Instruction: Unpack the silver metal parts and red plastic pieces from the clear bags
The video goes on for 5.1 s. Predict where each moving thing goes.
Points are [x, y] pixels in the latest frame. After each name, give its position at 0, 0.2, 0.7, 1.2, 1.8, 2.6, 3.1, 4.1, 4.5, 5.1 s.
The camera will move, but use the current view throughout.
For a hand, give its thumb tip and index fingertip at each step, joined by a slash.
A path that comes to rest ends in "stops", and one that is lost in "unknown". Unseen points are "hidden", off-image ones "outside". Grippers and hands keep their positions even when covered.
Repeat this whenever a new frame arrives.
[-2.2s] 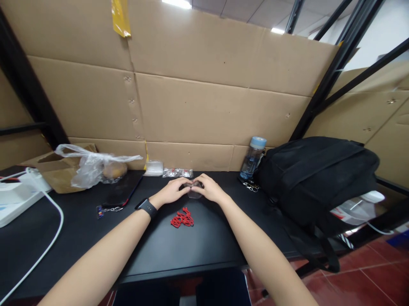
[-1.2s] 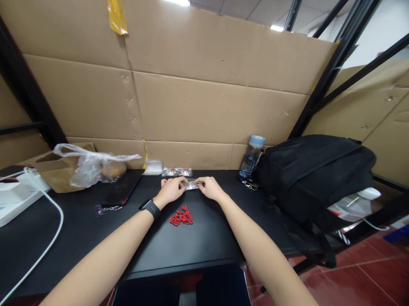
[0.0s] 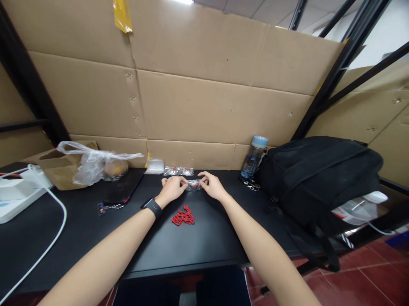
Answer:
small clear bag with metal and red parts: [194, 184] [194, 185] [194, 187] [194, 187] [200, 175] [196, 172] stops
round silver metal part: hidden hidden hidden hidden hidden [215, 188] [215, 182] [194, 176] [197, 177] [193, 176]
small red plastic piece: hidden hidden hidden hidden hidden [187, 199] [186, 191] [188, 177] stops
left hand: [187, 184]/[187, 185] [187, 183]/[188, 185] [188, 183]/[187, 186] [188, 186]/[187, 179] [182, 190]/[186, 189] [186, 201]/[189, 202] [185, 189]/[187, 191] [191, 177]/[192, 177] stops
right hand: [202, 183]/[198, 177] [203, 184]/[198, 178] [199, 191]/[197, 181] [201, 189]/[199, 181] [207, 180]/[200, 178] [216, 194]/[213, 185] [212, 189]/[210, 178] [190, 186]/[194, 173] [190, 184]/[197, 175] [193, 180]/[195, 178]

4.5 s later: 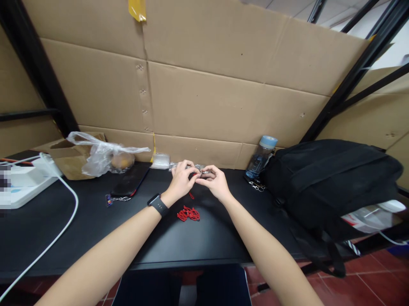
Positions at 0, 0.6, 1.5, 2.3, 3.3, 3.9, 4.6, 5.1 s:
round silver metal part: [204, 174] [201, 173] [200, 178] [200, 188] stops
small red plastic piece: [197, 175] [197, 174] [196, 178] [201, 184] stops
small red plastic piece: [191, 196] [191, 196] [191, 196] [192, 196] [195, 176] [195, 172] [196, 170] [194, 180]
round silver metal part: hidden hidden hidden hidden [214, 175] [201, 173] [199, 174] [196, 182]
left hand: [198, 174]/[199, 175] [198, 174]/[199, 174] [201, 184]/[202, 174] [190, 196]/[193, 194] [196, 178]/[197, 177] [197, 173]/[198, 174] [197, 171]/[199, 171] [197, 182]/[197, 182]
right hand: [197, 181]/[204, 172] [200, 177]/[202, 176] [202, 178]/[201, 180] [206, 182]/[206, 184] [212, 181]/[210, 172] [198, 181]/[200, 169] [202, 176]/[202, 180] [202, 178]/[201, 180]

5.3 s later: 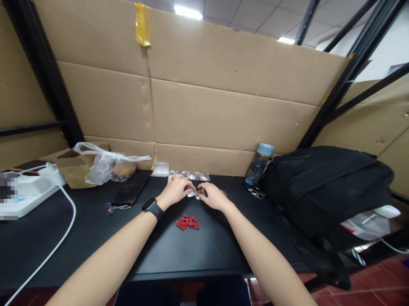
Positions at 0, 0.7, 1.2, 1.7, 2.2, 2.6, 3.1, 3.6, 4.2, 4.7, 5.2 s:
round silver metal part: [199, 196] [200, 180] [198, 184] [205, 182] [211, 178] [217, 176] [215, 179] [213, 188] [211, 192] [203, 194] hidden
small red plastic piece: [200, 192] [203, 180] [202, 183] [207, 183] [213, 179] [218, 176] [216, 178] [213, 187] [212, 192] hidden hidden
small red plastic piece: [192, 190] [194, 180] [193, 183] [199, 185] [207, 180] [212, 178] [210, 181] hidden hidden hidden hidden
round silver metal part: [191, 194] [197, 179] [196, 184] [203, 182] [209, 178] [215, 176] [213, 179] [211, 189] [209, 192] [201, 195] hidden
small clear plastic bag: hidden hidden hidden [161, 169] [164, 160] [199, 187] [197, 186] [198, 190] [199, 192] stops
left hand: [192, 189]/[192, 191] [196, 181]/[197, 181] [197, 184]/[197, 185] [160, 175]/[161, 171] [161, 167]/[161, 168] [195, 190]/[197, 191] [199, 196]/[202, 187] [199, 204]/[206, 200] [195, 212]/[203, 203] [195, 214]/[204, 205] [191, 208]/[201, 206]
right hand: [200, 194]/[198, 190] [202, 180]/[202, 181] [198, 184]/[197, 178] [199, 188]/[200, 178] [205, 184]/[206, 173] [210, 180]/[211, 170] [208, 185]/[209, 175] [208, 199]/[208, 190] [206, 204]/[210, 196] [205, 198]/[206, 194] [200, 191]/[203, 184]

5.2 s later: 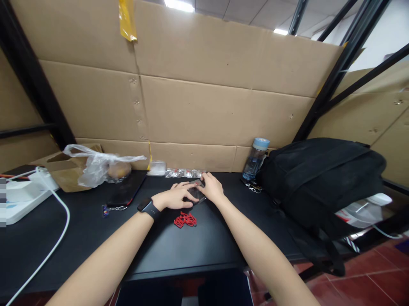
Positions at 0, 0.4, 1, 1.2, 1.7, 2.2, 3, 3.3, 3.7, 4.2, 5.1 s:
small clear plastic bag: [197, 191] [197, 190] [196, 186] [196, 187] [196, 185] [194, 188] [182, 179] stops
round silver metal part: hidden hidden hidden hidden hidden hidden [215, 190] [217, 190] [216, 190] [217, 189] [198, 177]
small red plastic piece: hidden hidden hidden hidden hidden hidden hidden hidden [185, 214] [191, 192] [191, 177]
left hand: [189, 206]/[198, 203] [189, 193]/[193, 188] [188, 186]/[189, 179] [186, 188]/[192, 186] [188, 185]/[189, 187] [187, 188]/[187, 190] [183, 184]/[184, 183] [186, 213]/[190, 211] [181, 214]/[184, 215] [188, 193]/[188, 193] [193, 179]/[193, 180]
right hand: [198, 188]/[201, 182] [202, 195]/[201, 188] [203, 188]/[202, 179] [202, 190]/[200, 188] [203, 185]/[199, 183] [201, 187]/[199, 181] [211, 195]/[209, 184] [217, 196]/[214, 186] [217, 197]/[214, 187] [216, 194]/[213, 185] [195, 185]/[197, 174]

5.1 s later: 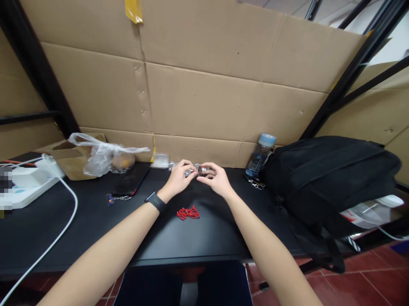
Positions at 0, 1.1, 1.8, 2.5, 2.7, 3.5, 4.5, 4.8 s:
round silver metal part: [202, 171] [198, 177] [199, 186] stops
small red plastic piece: [195, 171] [198, 174] [199, 183] stops
small red plastic piece: hidden hidden [196, 208] [198, 183] [197, 178] [197, 173] [196, 176] [189, 180]
round silver metal part: hidden hidden hidden [214, 185] [212, 178] [202, 173] [198, 178] [191, 185]
left hand: [196, 173]/[197, 173] [198, 176]/[200, 173] [195, 208]/[198, 208] [200, 185]/[198, 184] [199, 177]/[199, 177] [196, 172]/[197, 173] [200, 181]/[200, 179] [193, 180]/[193, 181]
right hand: [198, 179]/[201, 168] [201, 176]/[201, 179] [206, 184]/[207, 178] [216, 189]/[213, 182] [212, 183]/[210, 175] [198, 178]/[201, 172] [201, 176]/[201, 178] [199, 181]/[197, 176]

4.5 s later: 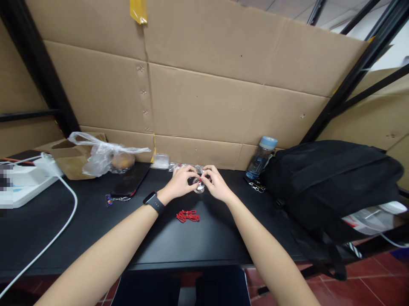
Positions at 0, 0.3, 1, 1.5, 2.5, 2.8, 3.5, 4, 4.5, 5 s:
round silver metal part: [200, 189] [198, 190] [200, 173] [200, 175] [209, 174] [209, 173] [214, 171] [212, 182] [212, 193] [210, 192]
small red plastic piece: [200, 186] [200, 186] [204, 174] [206, 174] [211, 174] [211, 174] [216, 171] [214, 182] [213, 193] [212, 192]
small red plastic piece: [196, 178] [190, 182] [194, 174] [195, 175] [203, 174] [204, 174] [207, 172] [207, 185] hidden hidden
round silver metal part: [199, 180] [191, 187] [197, 173] [198, 175] [207, 174] [207, 173] [212, 170] [210, 183] [210, 194] [208, 193]
small clear plastic bag: hidden hidden hidden hidden [160, 160] [160, 160] [193, 172] [199, 186] stops
left hand: [200, 183]/[201, 181] [193, 182]/[194, 183] [194, 174]/[194, 175] [196, 175]/[198, 176] [158, 168]/[162, 166] [156, 170]/[159, 168] [184, 179]/[185, 180] [188, 196]/[202, 199] stops
right hand: [202, 178]/[201, 180] [199, 183]/[198, 178] [202, 175]/[202, 175] [201, 175]/[201, 169] [202, 178]/[204, 169] [202, 178]/[204, 169] [207, 175]/[209, 166] [208, 191]/[209, 182] [211, 204]/[214, 198] [209, 201]/[214, 197]

